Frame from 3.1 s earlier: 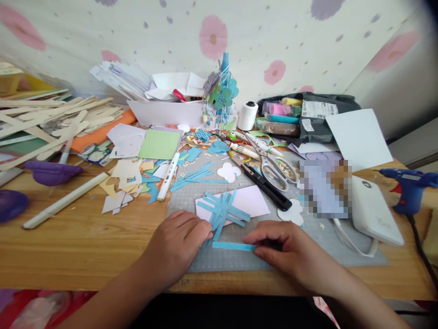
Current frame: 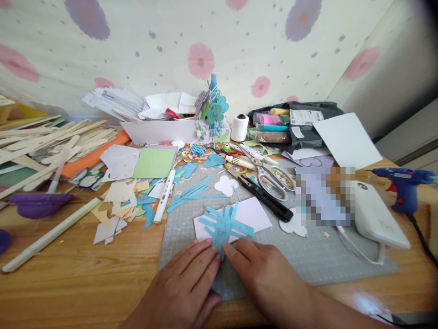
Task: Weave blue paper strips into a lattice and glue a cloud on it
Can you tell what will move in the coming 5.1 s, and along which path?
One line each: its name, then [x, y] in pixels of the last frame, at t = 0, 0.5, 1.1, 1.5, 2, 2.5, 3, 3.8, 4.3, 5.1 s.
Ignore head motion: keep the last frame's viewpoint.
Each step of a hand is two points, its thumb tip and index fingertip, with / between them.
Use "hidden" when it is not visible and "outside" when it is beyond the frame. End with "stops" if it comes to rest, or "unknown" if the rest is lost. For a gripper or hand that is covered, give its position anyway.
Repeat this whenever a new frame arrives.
left hand: [219, 291]/[222, 261] [215, 292]/[221, 263] [218, 286]/[223, 263] [207, 276]/[217, 250] [210, 287]/[218, 245] [209, 287]/[218, 245] [212, 288]/[217, 242] [209, 281]/[218, 232] [201, 239]/[213, 218] [204, 230]/[212, 218]
right hand: [237, 265]/[223, 253] [237, 257]/[228, 253] [233, 249]/[230, 250] [237, 248]/[230, 242] [235, 247]/[229, 239] [238, 246]/[231, 240] [242, 244]/[231, 236] [231, 232]/[228, 235] [232, 233]/[226, 227] [232, 232]/[225, 228]

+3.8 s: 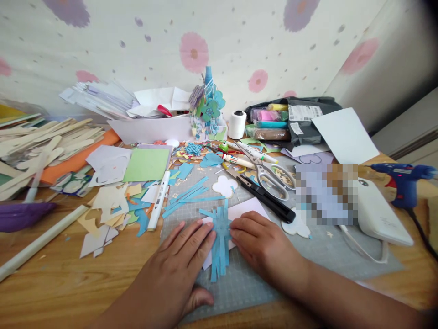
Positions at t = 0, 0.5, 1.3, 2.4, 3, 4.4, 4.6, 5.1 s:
pale lavender paper sheet: [233, 224] [230, 226] [229, 228] [229, 229] [229, 233] stops
left hand: [210, 291]/[218, 238] [200, 246]/[211, 222] [203, 237]/[211, 222] [199, 253]/[212, 237] [212, 293]/[225, 242] [202, 311]/[219, 251] [201, 315]/[220, 254] [205, 313]/[217, 253]
right hand: [232, 238]/[229, 241] [233, 239]/[226, 232] [233, 238]/[226, 233] [236, 238]/[224, 234] [233, 241]/[224, 234] [243, 242]/[230, 234] [234, 247]/[224, 239] [231, 245]/[223, 239]

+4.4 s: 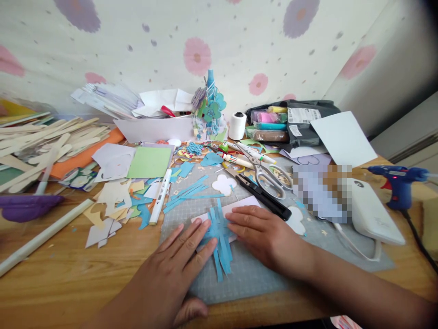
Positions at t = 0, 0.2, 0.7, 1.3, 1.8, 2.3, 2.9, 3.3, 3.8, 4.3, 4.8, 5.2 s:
woven blue paper lattice: [218, 231] [217, 231] [217, 233] [216, 233] [217, 232] [217, 230] [218, 219] [213, 205] [214, 194] [217, 195] [218, 196] [224, 197]
left hand: [199, 302]/[217, 245] [198, 306]/[218, 248] [202, 304]/[215, 246] [199, 289]/[213, 248] [197, 286]/[214, 246] [197, 278]/[208, 240] [181, 214]/[186, 208] [208, 212]/[207, 218] [215, 206]/[218, 205] [209, 199]/[209, 210] [211, 201]/[209, 211] [215, 203]/[215, 207]
right hand: [240, 236]/[228, 229] [231, 241]/[221, 233] [228, 239]/[221, 234] [228, 239]/[219, 235] [236, 234]/[226, 236] [243, 233]/[234, 228] [247, 214]/[236, 215] [252, 195]/[238, 198] [221, 200]/[224, 200] [221, 200]/[225, 204] [222, 200]/[223, 202] [224, 197]/[224, 197]

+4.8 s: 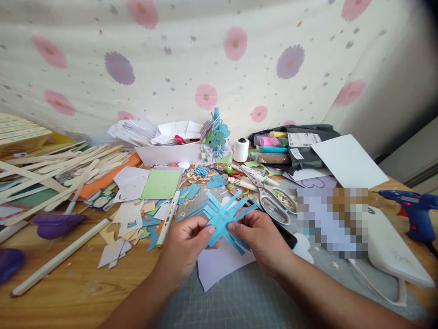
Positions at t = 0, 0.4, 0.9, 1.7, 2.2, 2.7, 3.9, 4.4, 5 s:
woven blue paper lattice: [222, 220] [228, 222] [227, 224] [226, 227] [226, 228] [226, 230] [226, 239] [226, 239] [226, 231]
left hand: [216, 225]/[214, 236] [219, 227]/[219, 232] [218, 229]/[216, 238] [217, 227]/[211, 239] [219, 230]/[212, 243] [222, 231]/[222, 231] [221, 225]/[217, 226] [223, 230]/[220, 235] [221, 224]/[220, 234]
right hand: [225, 225]/[227, 226] [227, 222]/[227, 222] [224, 231]/[225, 226] [224, 230]/[220, 226] [225, 229]/[223, 231] [224, 231]/[222, 230] [229, 226]/[232, 231] [227, 228]/[233, 235] [229, 220]/[235, 228]

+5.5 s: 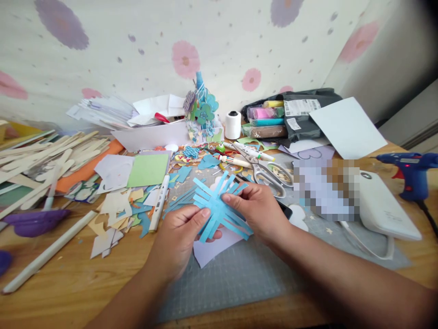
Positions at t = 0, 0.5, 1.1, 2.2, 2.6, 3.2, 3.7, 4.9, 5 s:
woven blue paper lattice: [218, 209] [223, 217] [218, 221] [215, 223] [225, 216] [222, 217] [217, 218] [218, 227] [220, 228]
left hand: [212, 210]/[213, 223] [223, 224]/[222, 232] [213, 210]/[212, 218] [209, 206]/[210, 220] [218, 214]/[219, 234] [217, 213]/[217, 236] [212, 212]/[215, 214] [189, 209]/[188, 215] [181, 205]/[183, 209]
right hand: [221, 197]/[230, 205] [220, 198]/[221, 202] [218, 200]/[222, 208] [217, 201]/[222, 207] [223, 191]/[228, 199] [223, 192]/[228, 201] [216, 204]/[223, 207] [226, 218]/[225, 220] [228, 214]/[227, 219]

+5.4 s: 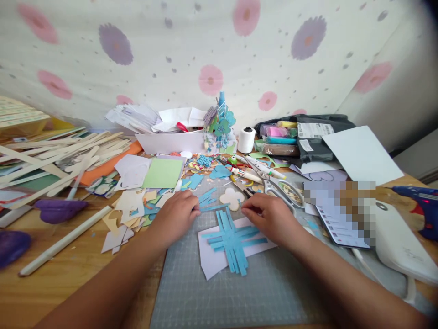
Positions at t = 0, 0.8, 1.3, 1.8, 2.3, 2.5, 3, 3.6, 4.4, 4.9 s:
blue paper strip: [209, 209] [207, 202] [216, 201] [229, 213] [245, 226] [246, 229] [251, 218] [243, 212] [234, 201] [237, 200]
left hand: [197, 210]/[198, 215] [192, 207]/[196, 210] [197, 205]/[200, 207] [214, 217]/[220, 215] [225, 274]/[236, 246] [220, 277]/[235, 246] [223, 279]/[237, 249] [217, 292]/[240, 249] [234, 292]/[236, 242] unknown
right hand: [244, 209]/[241, 214] [244, 211]/[240, 215] [241, 208]/[237, 196] [253, 216]/[242, 219] [261, 239]/[252, 242] [259, 240]/[250, 246] [264, 229]/[255, 235] [262, 226]/[246, 221] [245, 216]/[244, 217] [246, 212]/[243, 215]

